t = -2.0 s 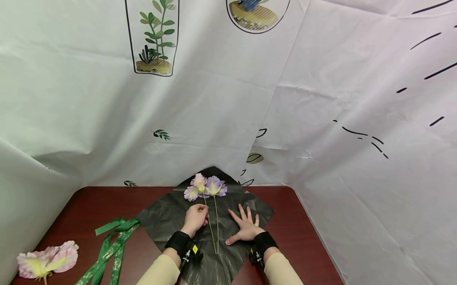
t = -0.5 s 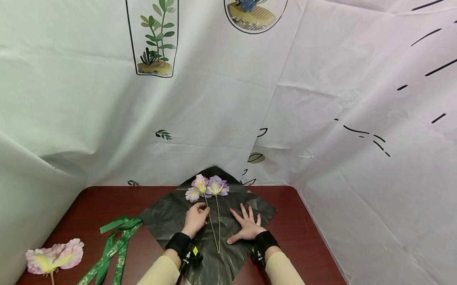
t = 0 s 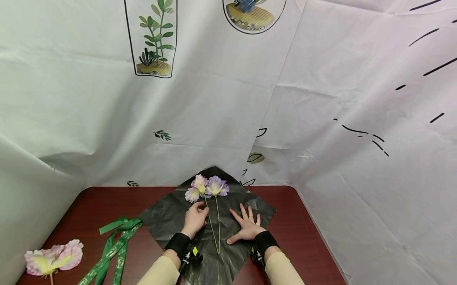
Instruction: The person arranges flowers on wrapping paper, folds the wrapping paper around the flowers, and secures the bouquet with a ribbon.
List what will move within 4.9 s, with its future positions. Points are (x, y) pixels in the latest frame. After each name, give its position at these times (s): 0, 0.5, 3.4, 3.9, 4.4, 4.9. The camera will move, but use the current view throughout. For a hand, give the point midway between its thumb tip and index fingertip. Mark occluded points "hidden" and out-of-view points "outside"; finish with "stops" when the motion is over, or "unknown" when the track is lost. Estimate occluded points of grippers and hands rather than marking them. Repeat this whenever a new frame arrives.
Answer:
large pink flower: (53, 261) (53, 261) hidden hidden hidden (94, 226)

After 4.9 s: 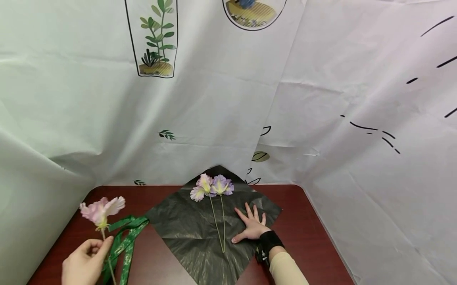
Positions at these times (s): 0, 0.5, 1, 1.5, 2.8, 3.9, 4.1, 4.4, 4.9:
large pink flower: (102, 223) (164, 200) (198, 188) (210, 186) (216, 180) (216, 184) stops
left hand: (105, 244) (165, 220) (200, 204) (212, 201) (221, 196) (221, 200) stops

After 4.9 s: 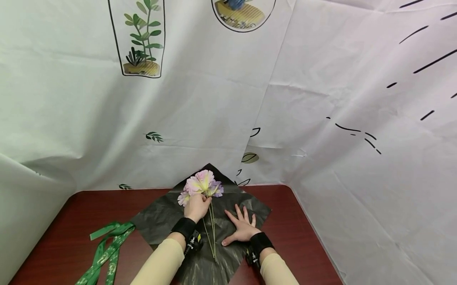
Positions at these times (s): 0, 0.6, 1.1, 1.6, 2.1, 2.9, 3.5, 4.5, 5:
left hand: (210, 204) (210, 204) (210, 205) (209, 206) (208, 206) (204, 219) (200, 275) (192, 282) outside

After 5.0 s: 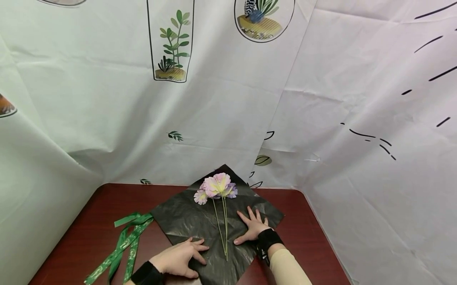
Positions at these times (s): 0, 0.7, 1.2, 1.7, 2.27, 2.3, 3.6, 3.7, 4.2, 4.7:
left hand: (203, 276) (200, 272) (201, 269) (201, 267) (200, 267) (200, 267) (204, 251) (204, 251) (202, 257) (197, 256)
right hand: (237, 229) (238, 229) (238, 228) (241, 230) (247, 246) (247, 246) (244, 258) stops

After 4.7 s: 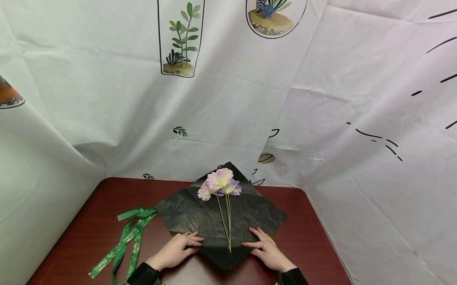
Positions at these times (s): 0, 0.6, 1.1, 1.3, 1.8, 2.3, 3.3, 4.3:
right hand: (248, 252) (252, 252) (248, 250) (248, 251) (248, 258) (249, 260) (241, 258) (252, 261)

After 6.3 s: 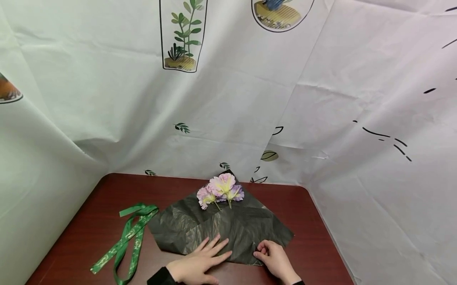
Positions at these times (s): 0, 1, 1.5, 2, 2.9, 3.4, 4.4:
left hand: (227, 270) (227, 272) (227, 272) (226, 269) (234, 271) (233, 267) (211, 261)
right hand: (258, 256) (223, 264) (230, 255) (234, 261) (235, 258) (241, 257) (231, 255)

